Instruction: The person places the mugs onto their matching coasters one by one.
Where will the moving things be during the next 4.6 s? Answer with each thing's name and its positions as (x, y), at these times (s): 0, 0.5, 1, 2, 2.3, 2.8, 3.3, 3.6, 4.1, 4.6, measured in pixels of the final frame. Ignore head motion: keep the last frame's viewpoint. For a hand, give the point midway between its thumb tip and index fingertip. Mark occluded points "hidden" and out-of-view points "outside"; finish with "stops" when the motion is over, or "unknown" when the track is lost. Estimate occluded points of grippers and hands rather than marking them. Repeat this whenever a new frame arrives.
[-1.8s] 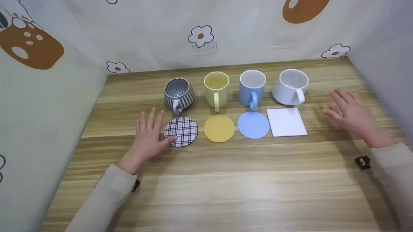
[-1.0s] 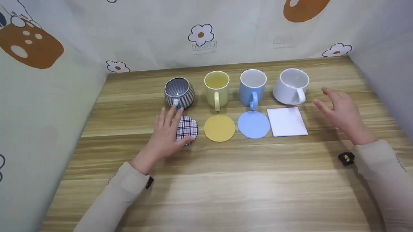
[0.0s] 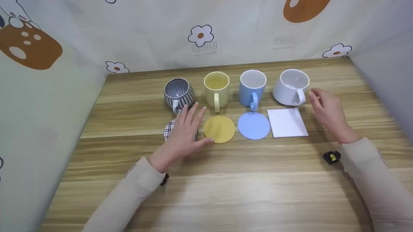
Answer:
right hand: (308, 93) (305, 93) (303, 94) (298, 99) (297, 99) (296, 99) (296, 99) (295, 99) stops

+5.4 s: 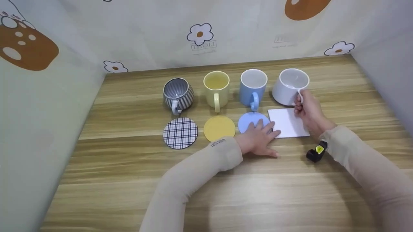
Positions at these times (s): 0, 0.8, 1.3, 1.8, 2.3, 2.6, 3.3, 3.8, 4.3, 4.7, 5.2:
white mug: (290, 87) (291, 88) (293, 95) (292, 102) (295, 109) (296, 111) stops
right hand: (296, 97) (300, 100) (304, 107) (305, 115) (308, 123) (309, 125) (310, 128) (311, 129) (306, 128) (313, 124) (314, 107)

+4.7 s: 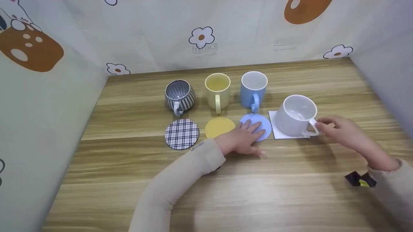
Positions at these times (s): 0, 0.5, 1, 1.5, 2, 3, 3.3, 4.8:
left hand: (263, 143) (243, 143) stops
right hand: (313, 125) (313, 108) (277, 112) (258, 110) (251, 103) (252, 104) (252, 103) (258, 107)

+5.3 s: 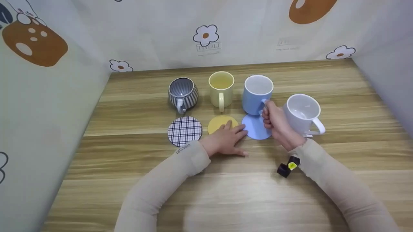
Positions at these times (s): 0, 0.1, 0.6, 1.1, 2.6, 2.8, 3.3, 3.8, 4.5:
blue mug: (257, 95) (258, 97) (259, 101) (260, 107) (262, 114) stops
right hand: (264, 110) (265, 111) (268, 116) (270, 122) (273, 129) (272, 129) (273, 131) (270, 131) (249, 144)

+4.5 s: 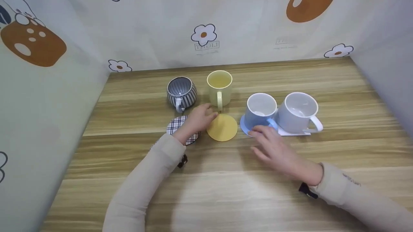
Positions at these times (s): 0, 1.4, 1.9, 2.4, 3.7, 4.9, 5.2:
yellow mug: (219, 88) (220, 88) (220, 88) (217, 88) (215, 104) (220, 114) (222, 116)
left hand: (213, 112) (221, 101) (218, 102) (213, 102) (207, 120) (211, 130) (213, 132)
right hand: (247, 142) (231, 152) stops

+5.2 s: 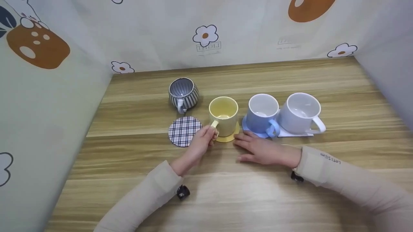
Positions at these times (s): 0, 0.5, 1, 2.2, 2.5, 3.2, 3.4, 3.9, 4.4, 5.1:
left hand: (214, 133) (214, 134) (216, 135) (183, 121) (166, 113) (173, 107) (175, 106) (179, 107) (181, 105) (175, 103)

